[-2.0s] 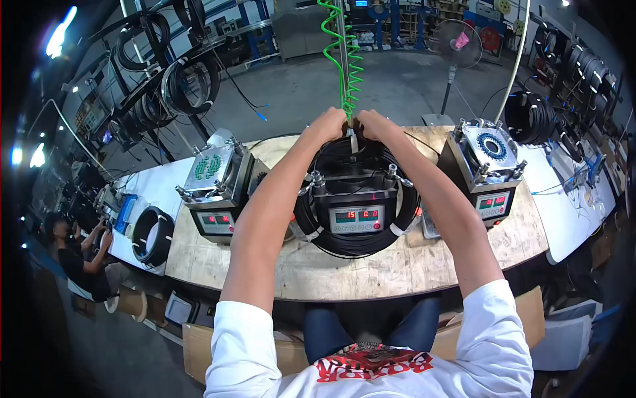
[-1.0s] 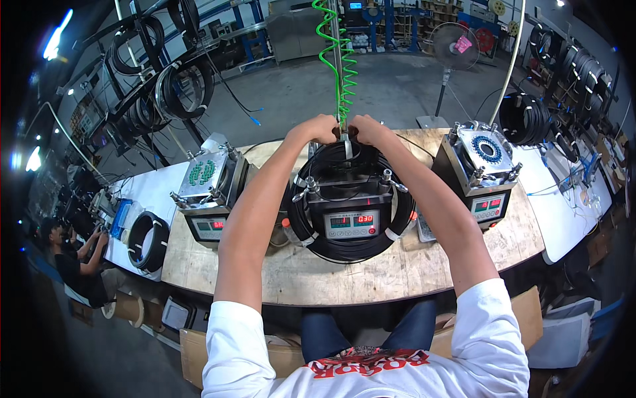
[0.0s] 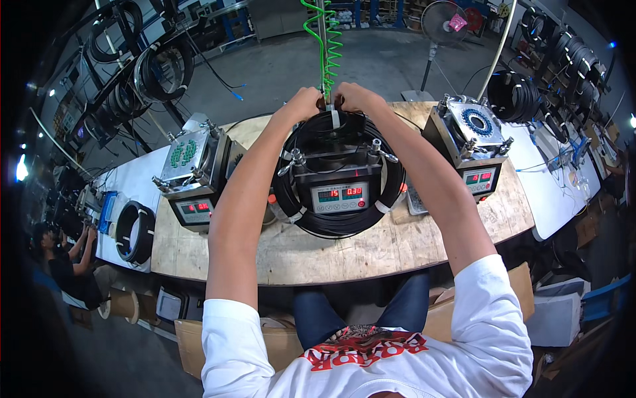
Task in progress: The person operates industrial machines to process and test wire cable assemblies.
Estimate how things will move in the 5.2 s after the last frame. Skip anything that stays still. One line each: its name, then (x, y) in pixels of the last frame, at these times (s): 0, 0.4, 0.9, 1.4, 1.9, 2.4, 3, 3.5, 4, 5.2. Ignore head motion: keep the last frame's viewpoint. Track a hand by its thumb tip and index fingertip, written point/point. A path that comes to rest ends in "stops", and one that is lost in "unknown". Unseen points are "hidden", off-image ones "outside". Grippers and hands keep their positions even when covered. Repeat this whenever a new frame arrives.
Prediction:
left hand: (322, 115)/(321, 104) (320, 113)/(324, 104) (321, 110)/(322, 102) (320, 112)/(323, 102) (316, 111)/(323, 101) (322, 109)/(324, 101) (323, 117)/(320, 110) (325, 116)/(320, 110) (330, 100)/(323, 108) (275, 146)/(271, 146)
right hand: (345, 109)/(337, 105) (345, 109)/(336, 106) (341, 106)/(332, 101) (344, 107)/(336, 100) (344, 108)/(335, 104) (340, 107)/(340, 104) (365, 91)/(367, 101) (363, 93)/(367, 99) (353, 126)/(347, 108) (353, 119)/(347, 106)

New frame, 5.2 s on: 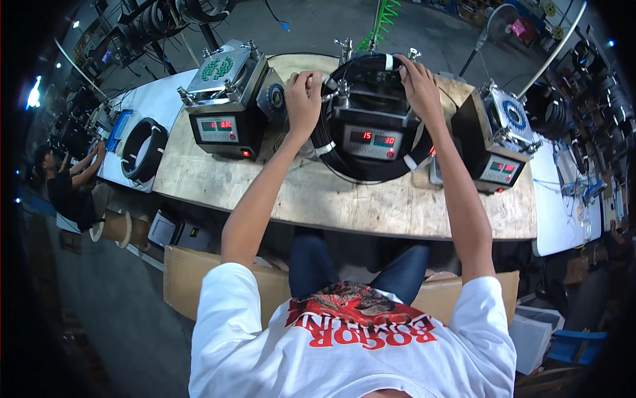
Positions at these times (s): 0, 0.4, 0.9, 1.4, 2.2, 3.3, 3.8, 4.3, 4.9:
left hand: (319, 76)/(313, 76) (322, 97)/(320, 98) (323, 96)/(321, 95) (323, 97)/(321, 94) (327, 95)/(321, 94) (336, 40)/(334, 55) (345, 45)/(343, 56) (348, 50)/(345, 51) (344, 54)/(347, 52)
right hand: (402, 71)/(399, 57) (432, 108)/(437, 105) (427, 114)/(428, 116) (383, 153)/(392, 141) (385, 151)/(396, 140) (432, 69)/(437, 70) (411, 56)/(409, 60) (413, 61)/(411, 53) (416, 57)/(413, 56)

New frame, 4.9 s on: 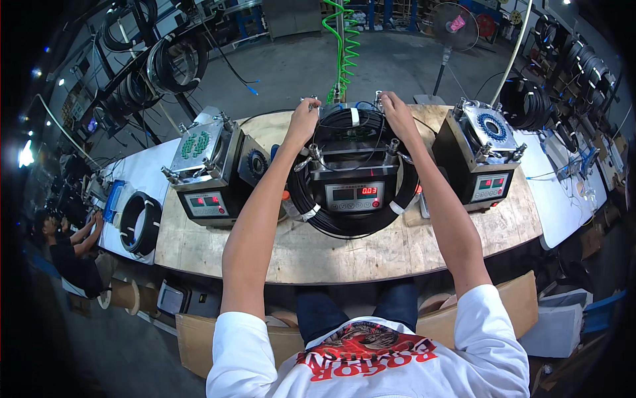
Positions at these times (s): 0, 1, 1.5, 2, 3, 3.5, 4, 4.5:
left hand: (315, 109)/(318, 106) (301, 102)/(307, 96) (297, 97)/(306, 94) (307, 98)/(303, 94) (290, 90)/(301, 94) (293, 88)/(302, 92) (294, 90)/(302, 94) (294, 91)/(307, 96)
right hand: (385, 96)/(382, 95) (389, 93)/(385, 88) (400, 86)/(392, 88) (390, 83)/(384, 82) (402, 83)/(389, 84) (407, 82)/(388, 86) (402, 83)/(387, 87) (400, 85)/(386, 88)

